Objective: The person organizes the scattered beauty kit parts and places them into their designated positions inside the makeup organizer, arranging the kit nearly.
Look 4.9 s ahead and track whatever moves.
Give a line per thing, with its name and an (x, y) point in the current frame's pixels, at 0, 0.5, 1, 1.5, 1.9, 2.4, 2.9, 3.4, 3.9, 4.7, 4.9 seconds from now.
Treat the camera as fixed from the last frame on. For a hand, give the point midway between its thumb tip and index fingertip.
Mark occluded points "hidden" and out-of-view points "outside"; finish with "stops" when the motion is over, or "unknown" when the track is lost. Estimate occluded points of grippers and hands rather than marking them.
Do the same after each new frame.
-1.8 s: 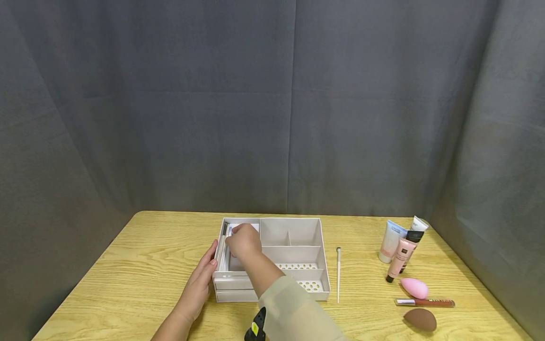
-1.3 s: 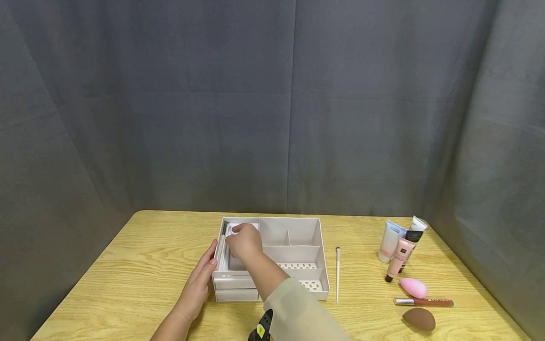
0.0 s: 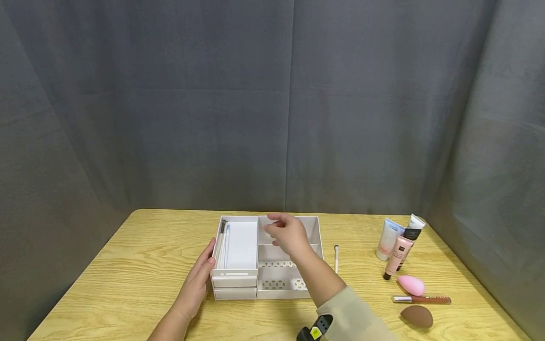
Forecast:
slim white eyeshadow brush with gray bristles: (336, 267) (336, 267) (336, 267) (336, 267) (336, 267) (336, 267) (336, 272) (340, 272) (339, 271) (337, 250) (334, 247)
right hand: (268, 220) (292, 223) (311, 225) (327, 234) (334, 244) (335, 252) (333, 254) (335, 255) (335, 252) (336, 235) (332, 231)

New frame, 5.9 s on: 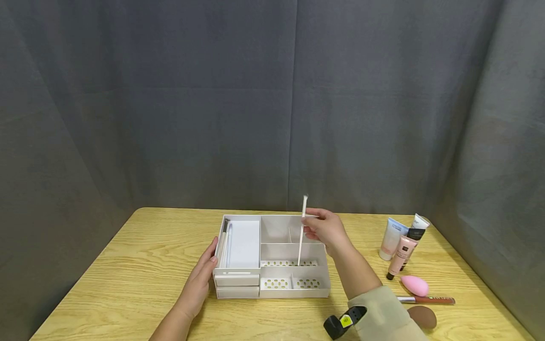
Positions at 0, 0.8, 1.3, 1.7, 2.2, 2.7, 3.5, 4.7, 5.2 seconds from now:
slim white eyeshadow brush with gray bristles: (301, 230) (264, 228) (243, 230) (235, 235) (234, 240) (235, 242) stops
right hand: (303, 214) (268, 209) (248, 213) (241, 220) (240, 226) (241, 228) (241, 231) (251, 218) (276, 212)

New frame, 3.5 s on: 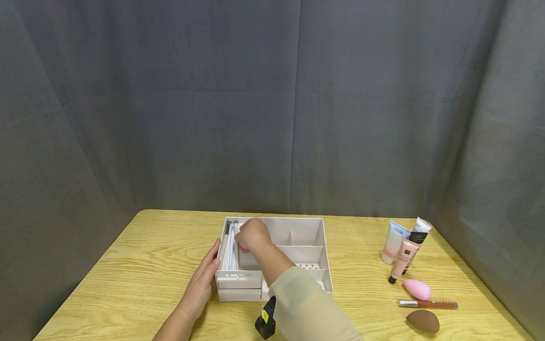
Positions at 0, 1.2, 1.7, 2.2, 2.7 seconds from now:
right hand: (243, 233) (253, 220) (278, 214) (317, 214) (355, 215)

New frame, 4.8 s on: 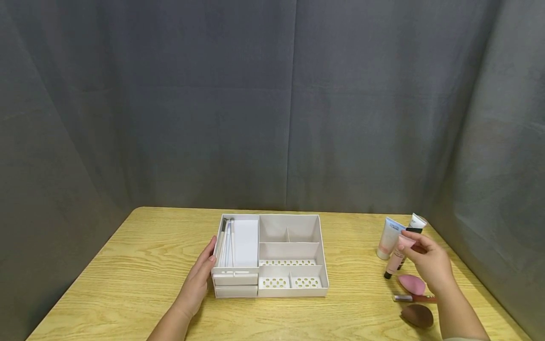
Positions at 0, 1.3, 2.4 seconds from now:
pink tube with black cap: (399, 255) (363, 229) hidden
right hand: (393, 234) (364, 208) unknown

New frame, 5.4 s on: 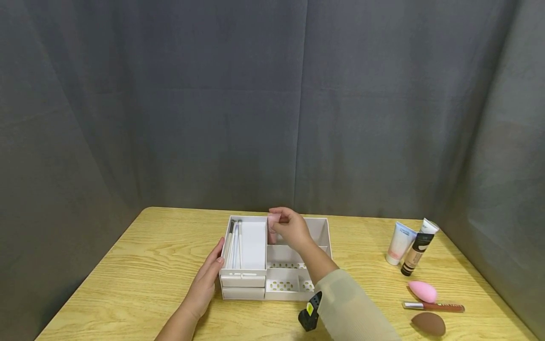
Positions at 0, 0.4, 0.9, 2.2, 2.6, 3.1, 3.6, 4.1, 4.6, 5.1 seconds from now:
right hand: (273, 216) (273, 217) (271, 216) (274, 218) (273, 219) (270, 219) (271, 220) (275, 218) (289, 216) (309, 216)

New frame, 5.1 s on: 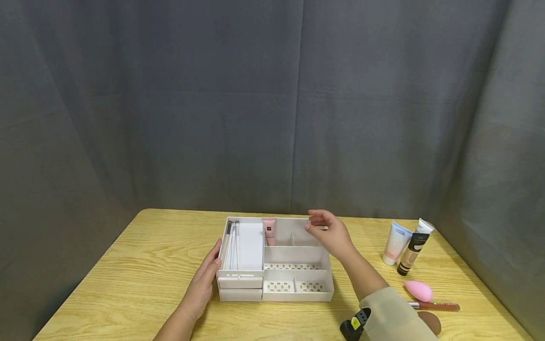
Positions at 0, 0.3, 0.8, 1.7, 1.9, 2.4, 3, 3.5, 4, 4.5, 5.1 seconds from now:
black and beige foundation tube: (411, 254) (411, 254) (411, 254) (411, 254) (411, 254) (411, 254) (411, 254) (412, 254) (412, 254) (409, 252) (396, 243)
right hand: (307, 216) (324, 215) (350, 214) (398, 215) (405, 217) (414, 225) (413, 227) (410, 230) (407, 233) (405, 230) (395, 222)

